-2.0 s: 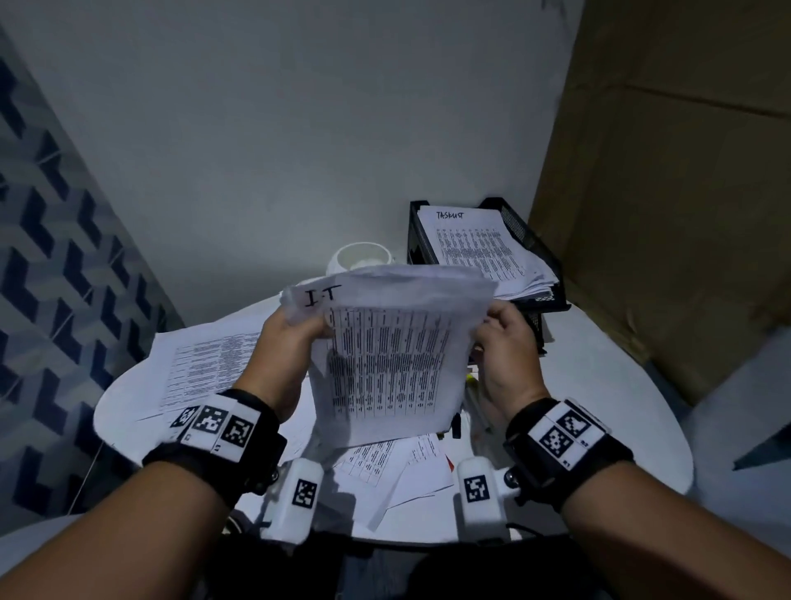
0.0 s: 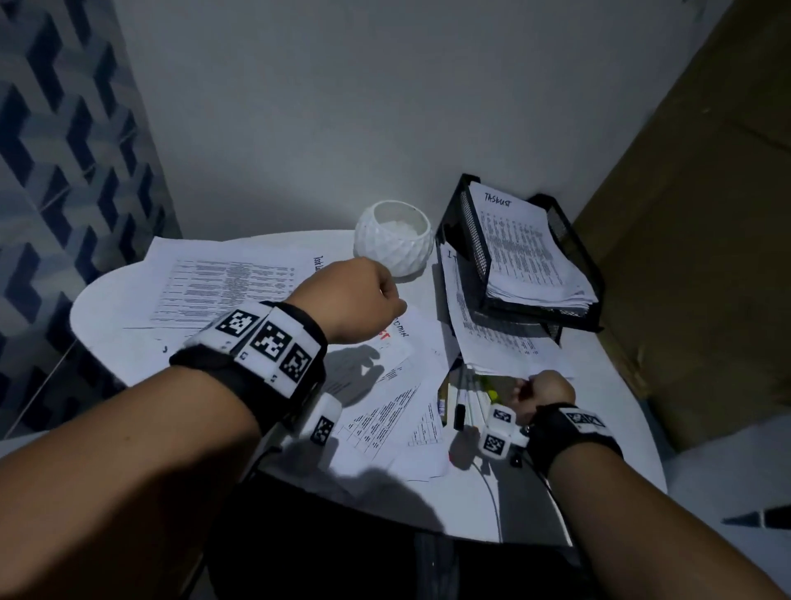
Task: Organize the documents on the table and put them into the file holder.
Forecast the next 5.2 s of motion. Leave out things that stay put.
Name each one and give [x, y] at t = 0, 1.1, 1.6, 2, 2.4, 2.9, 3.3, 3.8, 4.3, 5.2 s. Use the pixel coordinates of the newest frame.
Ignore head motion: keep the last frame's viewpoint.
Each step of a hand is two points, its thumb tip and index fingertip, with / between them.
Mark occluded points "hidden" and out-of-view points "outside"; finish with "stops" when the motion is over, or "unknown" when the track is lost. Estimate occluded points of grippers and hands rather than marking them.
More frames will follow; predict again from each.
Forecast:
sheet with red TASK LIST heading: [386, 349] [386, 349] [351, 353] [365, 336] [405, 314] [349, 260] [334, 245] [385, 255] [430, 314] [406, 443]
printed sheet with small handwritten heading: hidden hidden hidden hidden hidden [366, 377] [362, 371] [466, 366] [503, 370] [406, 306]
left hand: [404, 297]/[396, 303] [390, 299]/[381, 305] [338, 262]/[331, 271] [333, 265]/[328, 269] [368, 294]/[361, 238] [308, 248]/[321, 254] [299, 249]/[319, 253] [314, 243]/[322, 257] [343, 279]/[349, 296] [360, 264]/[358, 274]
right hand: [530, 385]/[531, 381] [430, 342]/[428, 342] [382, 369]/[404, 334] [448, 324]/[441, 314] [493, 302]/[494, 284] [416, 351]/[441, 353] [418, 357]/[426, 348] [558, 339]/[549, 323] [598, 321]/[591, 302] [489, 291]/[494, 284]

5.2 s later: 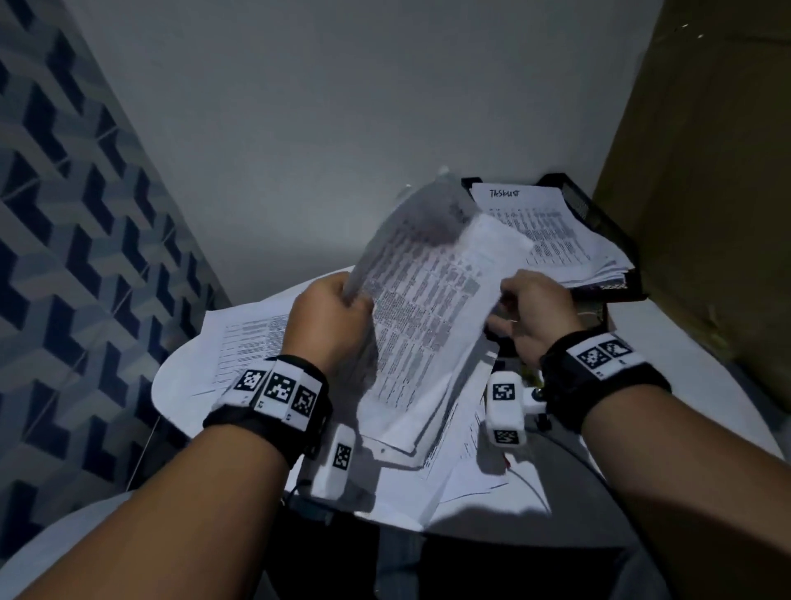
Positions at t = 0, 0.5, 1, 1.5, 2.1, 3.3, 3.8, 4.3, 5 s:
printed sheet with small handwritten heading: [418, 322] [374, 302] [352, 295] [413, 240] [366, 234] [327, 208] hidden hidden hidden
printed sheet marked IT: hidden [427, 403] [473, 355] [488, 345] [398, 341] [352, 318] [341, 312] [343, 270] hidden
printed table sheet: hidden hidden hidden hidden hidden [448, 362] [551, 249] [451, 320] [360, 335]
left hand: [363, 294]/[362, 304] [325, 294]/[330, 293] [292, 286]/[305, 288] [368, 316]/[375, 324] [345, 316]/[336, 331] [304, 298]/[304, 299] [296, 305]/[297, 313] [337, 293]/[346, 301] [307, 308]/[306, 323]
right hand: [501, 287]/[503, 279] [467, 384]/[475, 384] [535, 327]/[529, 316] [563, 304]/[577, 308] [449, 305]/[453, 303] [487, 320]/[488, 325] [641, 192]/[640, 186] [527, 272]/[526, 270] [489, 367]/[493, 367]

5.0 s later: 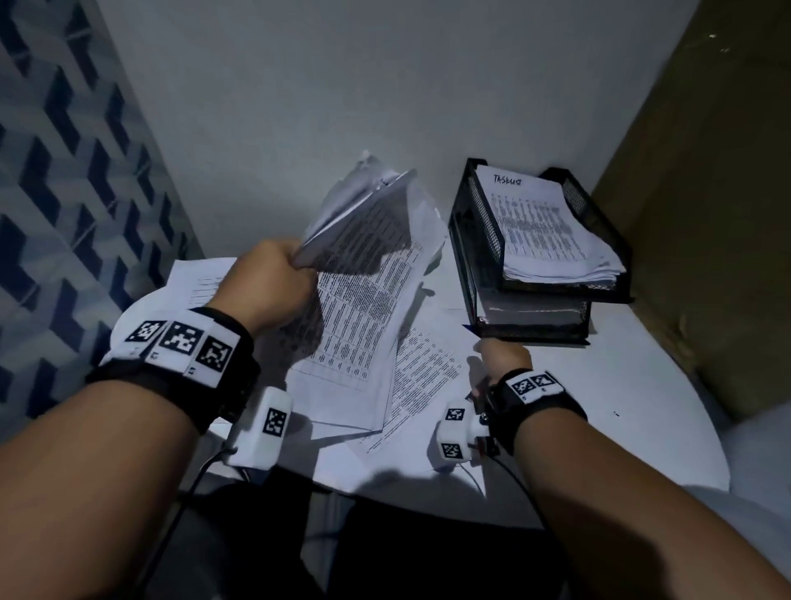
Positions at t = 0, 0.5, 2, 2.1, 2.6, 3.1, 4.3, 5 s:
printed table sheet: [358, 303] [342, 306] hidden hidden hidden hidden hidden hidden
printed table sheets: [420, 377] [434, 353] [423, 264] [417, 292] [396, 313] [392, 308] [406, 345] [531, 324]
left hand: [304, 268]/[302, 282] [290, 269]/[295, 282] [367, 266]/[360, 267] [365, 287]/[369, 270] [358, 246]/[369, 225] [333, 277]/[345, 253] [357, 276]/[354, 277] [387, 301]/[384, 288]
right hand: [477, 351]/[479, 352] [489, 315]/[482, 318] [507, 247]/[514, 238] [498, 267]/[510, 244] [476, 277]/[477, 258] [468, 295]/[465, 290] [467, 385]/[454, 374] [576, 374]/[574, 372]

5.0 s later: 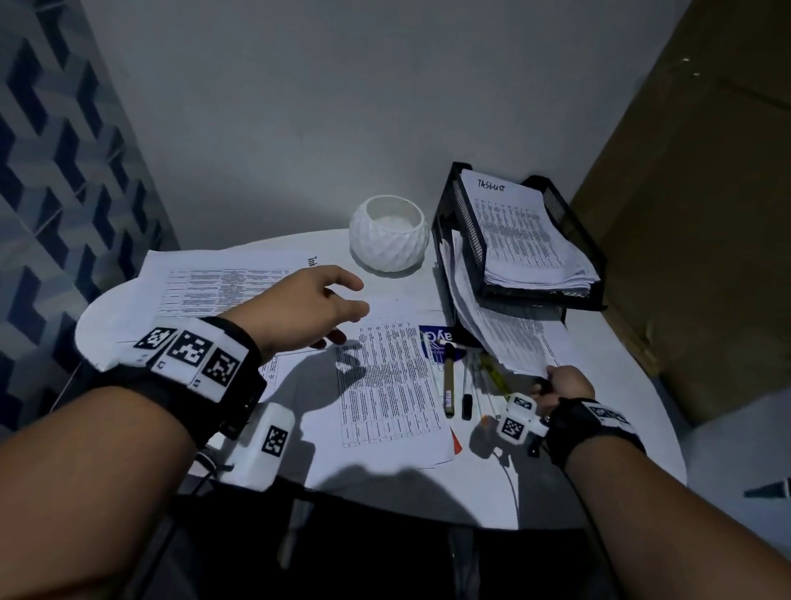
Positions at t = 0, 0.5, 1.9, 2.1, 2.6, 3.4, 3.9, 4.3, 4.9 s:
printed table sheets: [509, 328] [508, 316] [523, 319] stops
sheet with blue ADMIN heading: [386, 381] [386, 381] [420, 352] [445, 336] [425, 327] [399, 335] [417, 333] [437, 321] [449, 235]
sheet with black Task List heading: [222, 287] [222, 287] [222, 287] [222, 287] [222, 287] [249, 279] [271, 296] [391, 265] [602, 414]
left hand: [370, 303]/[367, 289] [380, 308]/[377, 299] [347, 294]/[340, 300] [328, 307]/[325, 316] [282, 335]/[275, 329] [281, 342]/[267, 319] [259, 348]/[263, 334] [300, 288]/[298, 316] [445, 348]/[457, 341]
right hand: [550, 378]/[548, 376] [532, 322]/[516, 329] [472, 345]/[480, 360] [492, 322]/[489, 332] [466, 328]/[454, 330] [446, 340]/[441, 347] [462, 339]/[453, 345] [480, 340]/[462, 323] [479, 338]/[466, 334]

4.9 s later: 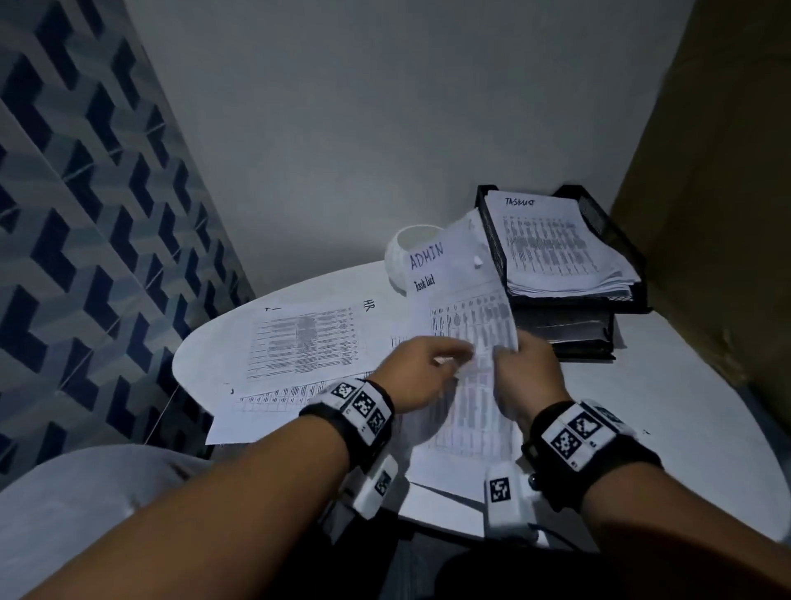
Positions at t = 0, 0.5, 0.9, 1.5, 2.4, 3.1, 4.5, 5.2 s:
sheet with blue ADMIN heading: [445, 251] [449, 256] [450, 263] [447, 267] [463, 340] [460, 259] hidden hidden
printed sheet marked HR: [307, 343] [309, 335] [311, 339] [307, 338] [436, 340] [416, 362] hidden hidden
printed sheet marked IT: [266, 408] [266, 408] [266, 408] [266, 408] [266, 408] [282, 360] [464, 332] [444, 333]
printed sheet marked I.T: [364, 392] [364, 392] [364, 392] [364, 392] [364, 392] [364, 392] [382, 338] [384, 365]
left hand: [459, 356]/[473, 350] [356, 380]/[349, 361] [329, 372]/[339, 366] [344, 379]/[330, 358] [463, 380]/[475, 347] [342, 391]/[315, 373] [414, 359]/[414, 345] [359, 384]/[349, 371]
right hand: [495, 347]/[481, 344] [500, 344]/[492, 342] [499, 349]/[490, 347] [495, 352]/[486, 355] [471, 320]/[458, 342] [494, 365]/[480, 355] [501, 356]/[487, 347] [509, 355]/[495, 347]

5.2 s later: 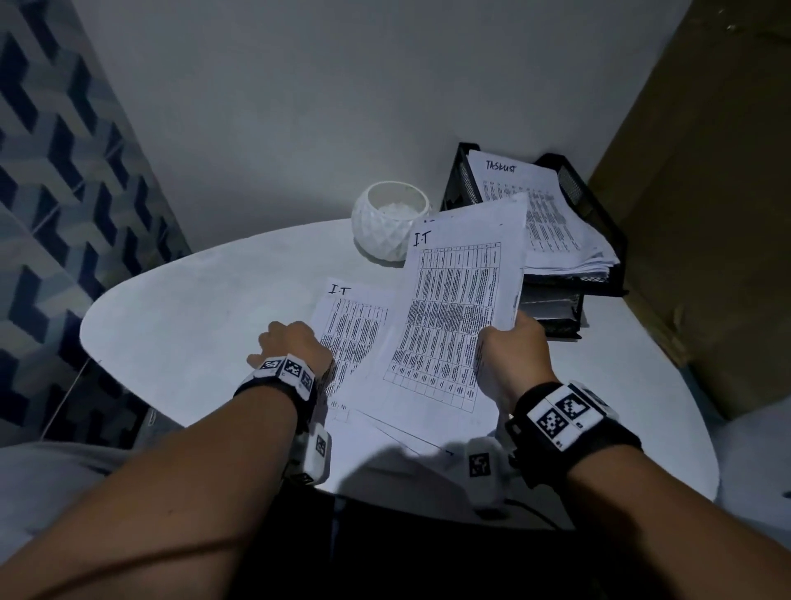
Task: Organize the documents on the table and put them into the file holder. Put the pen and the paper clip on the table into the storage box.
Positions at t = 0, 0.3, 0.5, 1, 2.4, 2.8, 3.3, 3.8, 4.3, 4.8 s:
printed sheet marked IT: [445, 318] [445, 316] [445, 316] [481, 307] hidden hidden hidden hidden hidden hidden
printed sheet marked I.T: [352, 340] [348, 337] [343, 331] [357, 243] [347, 256] [343, 355] [350, 337] [314, 304] [348, 353] hidden
left hand: [321, 359]/[309, 344] [320, 363]/[310, 336] [315, 353]/[296, 317] [323, 221]/[316, 229] [289, 275]/[290, 237] [281, 281]/[285, 234] [300, 262]/[307, 241] [267, 218]/[278, 231] [324, 255]/[325, 245] [336, 272]/[337, 266]
right hand: [493, 336]/[480, 327] [492, 333]/[478, 318] [492, 332]/[480, 319] [520, 322]/[503, 302] [429, 287]/[429, 268] [429, 301]/[427, 272] [429, 298]/[414, 263] [426, 345]/[449, 326] [475, 383]/[457, 374] unknown

